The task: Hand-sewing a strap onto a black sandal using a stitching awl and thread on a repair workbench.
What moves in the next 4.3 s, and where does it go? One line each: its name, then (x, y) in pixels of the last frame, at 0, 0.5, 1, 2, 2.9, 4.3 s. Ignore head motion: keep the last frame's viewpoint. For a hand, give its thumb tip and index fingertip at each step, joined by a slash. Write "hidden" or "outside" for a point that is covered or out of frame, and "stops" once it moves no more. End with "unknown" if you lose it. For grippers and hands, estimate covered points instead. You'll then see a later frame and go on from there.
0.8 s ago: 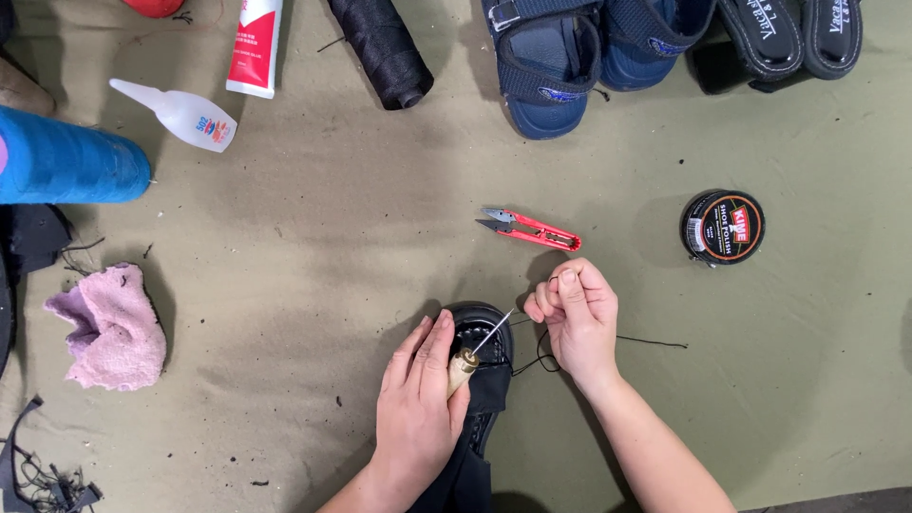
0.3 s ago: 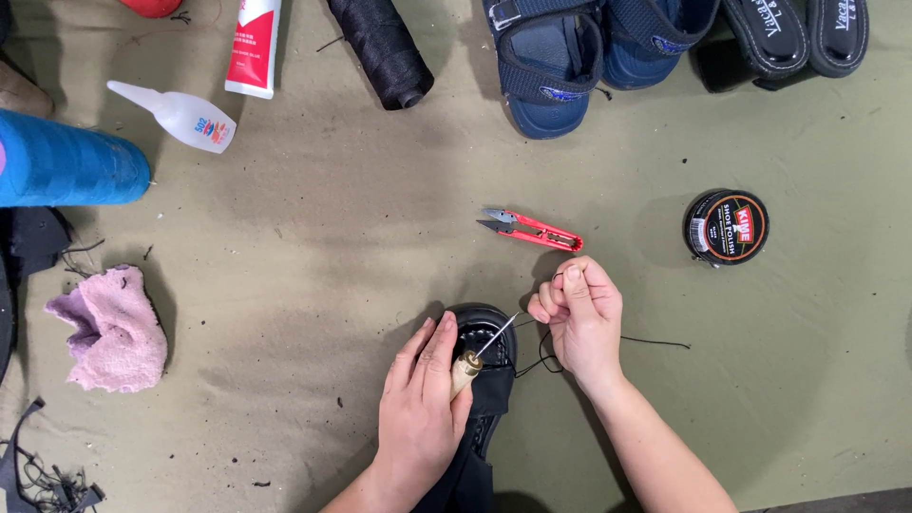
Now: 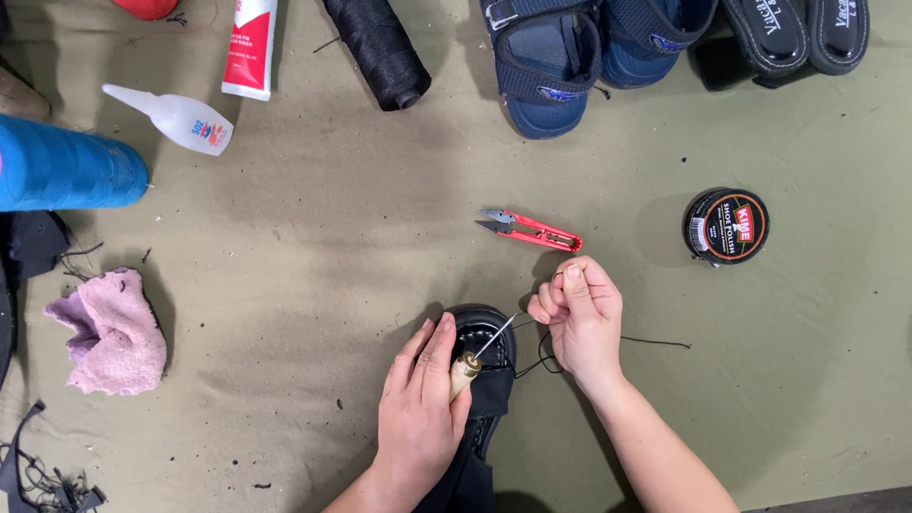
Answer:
black sewing thread: (549, 339) (548, 338) (560, 340) (615, 354) (605, 337) (609, 335)
right hand: (570, 268)/(560, 292) (575, 263)/(562, 287) (692, 297)/(684, 306) (554, 304)/(549, 331) (536, 269)/(550, 305) (528, 264)/(552, 296)

